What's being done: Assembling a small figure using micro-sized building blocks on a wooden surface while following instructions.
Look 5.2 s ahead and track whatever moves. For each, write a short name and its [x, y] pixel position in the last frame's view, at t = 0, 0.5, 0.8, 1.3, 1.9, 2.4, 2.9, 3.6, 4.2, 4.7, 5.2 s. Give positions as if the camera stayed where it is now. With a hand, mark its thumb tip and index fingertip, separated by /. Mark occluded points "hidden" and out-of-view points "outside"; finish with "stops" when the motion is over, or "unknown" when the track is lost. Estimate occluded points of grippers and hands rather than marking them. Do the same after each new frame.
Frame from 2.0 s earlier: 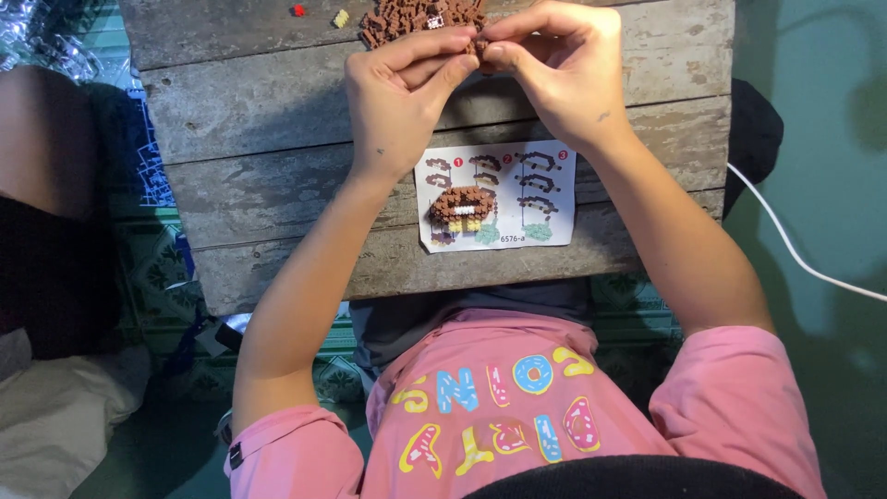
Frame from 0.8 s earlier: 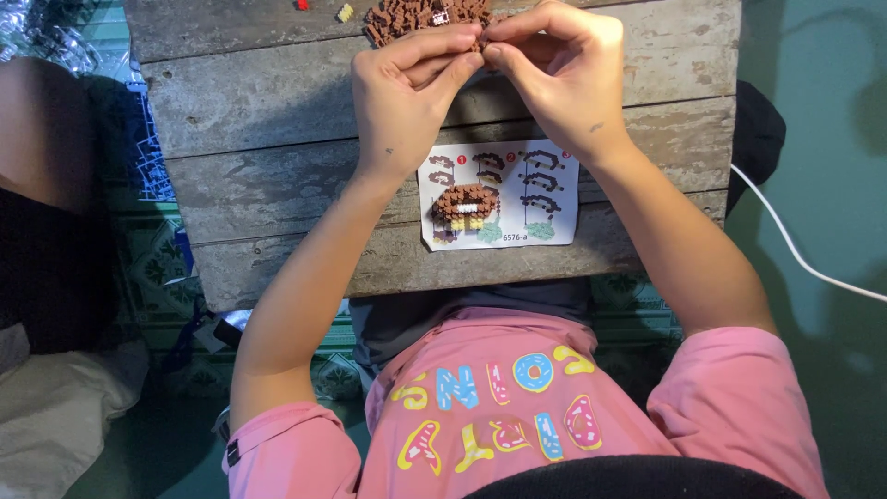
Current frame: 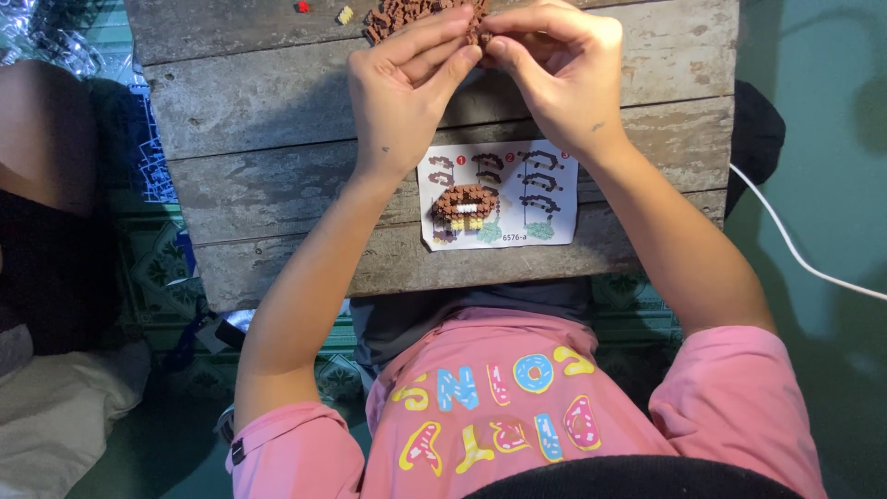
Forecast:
left hand: [479, 53]/[471, 22] [474, 49]/[475, 30] [475, 51]/[475, 30] [475, 53]/[476, 33] [476, 53]/[476, 33] [475, 52]/[475, 31] [479, 57]/[478, 39] [462, 39]/[473, 16] [477, 50]/[477, 32] [478, 56]/[480, 35] [481, 62]/[481, 38]
right hand: [486, 36]/[485, 28] [484, 40]/[485, 31] [483, 39]/[486, 30] [481, 43]/[488, 34] [482, 41]/[488, 32] [482, 42]/[488, 32] [480, 48]/[491, 40] [518, 52]/[508, 48] [485, 48]/[487, 31] [484, 54]/[490, 36] [484, 61]/[496, 44]

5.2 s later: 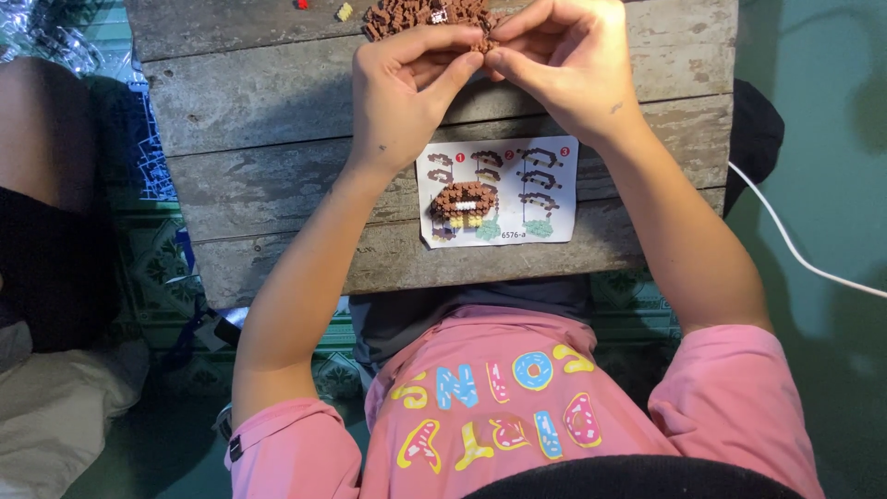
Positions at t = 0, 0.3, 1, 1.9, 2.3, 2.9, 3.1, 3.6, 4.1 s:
small brown block sub-assembly: [485, 46] [482, 48] [491, 71] [528, 180] [493, 209] stops
partly built brown, white and yellow block figure: [464, 204] [464, 204] [464, 204] [446, 210] [440, 211] stops
left hand: [480, 59]/[480, 35] [481, 58]/[479, 39] [491, 83]/[489, 52] [450, 224]/[447, 178] [442, 213]/[434, 163] [397, 83]/[395, 57] [394, 70]/[398, 57] [391, 76]/[394, 65] [419, 105]/[422, 96]
right hand: [484, 58]/[496, 41] [484, 59]/[492, 41] [492, 80]/[510, 64] [532, 185]/[537, 172] [495, 218]/[508, 201] [444, 45]/[436, 34] [449, 45]/[448, 34] [476, 36]/[462, 37] [460, 50]/[471, 46]

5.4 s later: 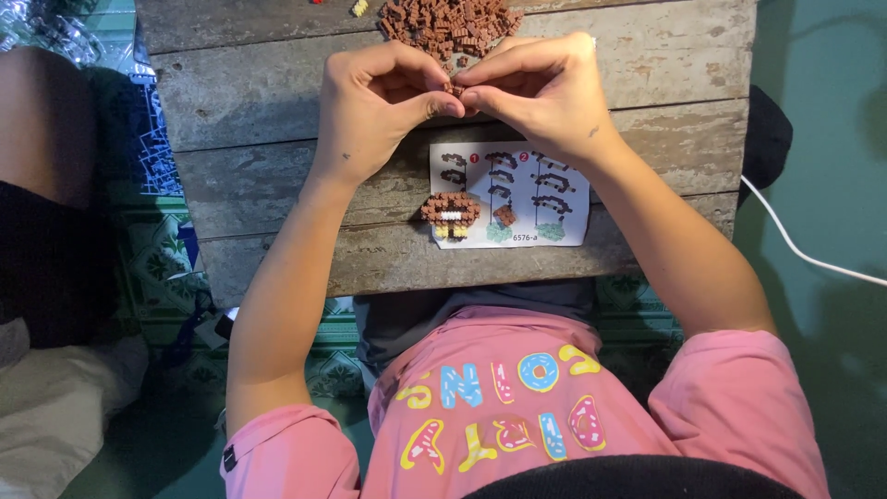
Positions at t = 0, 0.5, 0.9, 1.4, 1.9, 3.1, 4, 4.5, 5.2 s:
small brown block sub-assembly: [453, 91] [454, 89] [453, 89] [455, 87] [454, 86] [430, 41] hidden hidden [486, 135]
left hand: [470, 107]/[448, 89] [471, 104]/[449, 89] [471, 106]/[450, 90] [468, 103]/[447, 87] [470, 103]/[447, 86] [430, 47]/[429, 28] [485, 146]/[479, 133] [488, 146]/[477, 136] [483, 146]/[470, 141]
right hand: [460, 95]/[461, 79] [460, 92]/[461, 79] [458, 92]/[462, 79] [460, 92]/[463, 76] [459, 92]/[464, 77] [455, 57]/[450, 58] [518, 81]/[518, 84] [522, 123]/[521, 121] [496, 141]/[501, 141]

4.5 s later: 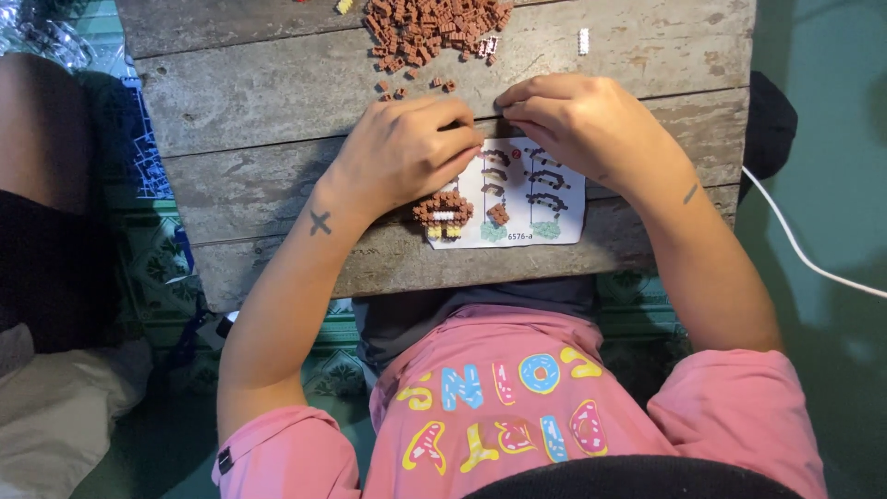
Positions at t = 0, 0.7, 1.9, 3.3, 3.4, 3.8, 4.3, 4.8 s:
right hand: [515, 121]/[514, 118] [489, 140]/[494, 140] [493, 141]/[491, 137] [522, 104]/[521, 101] [525, 109]/[518, 108] [493, 120]/[493, 119] stops

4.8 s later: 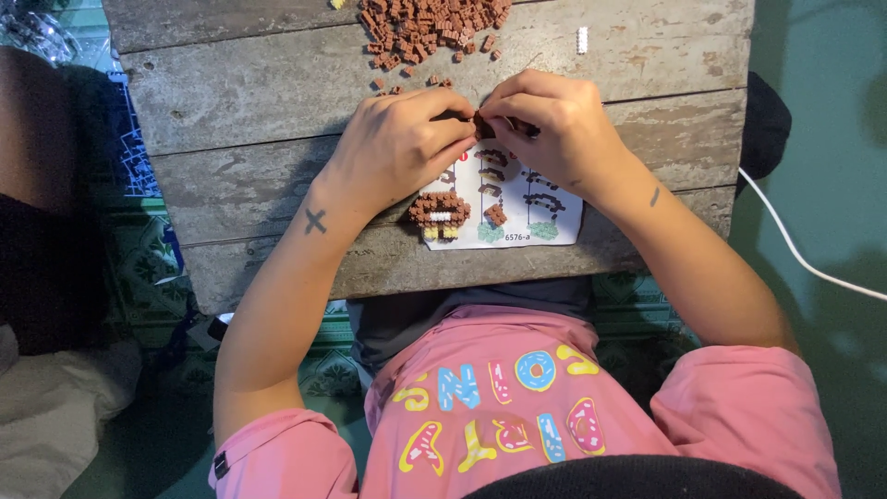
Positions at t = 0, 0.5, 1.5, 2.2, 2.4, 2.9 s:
left hand: [474, 136]/[464, 130] [474, 136]/[465, 129] [473, 128]/[467, 124] [470, 122]/[477, 104] [468, 120]/[476, 104] [469, 124]/[470, 113]
right hand: [486, 117]/[486, 115] [488, 116]/[486, 114] [506, 59]/[501, 50] [514, 83]/[515, 88] [525, 82]/[517, 86] [496, 105]/[499, 108]

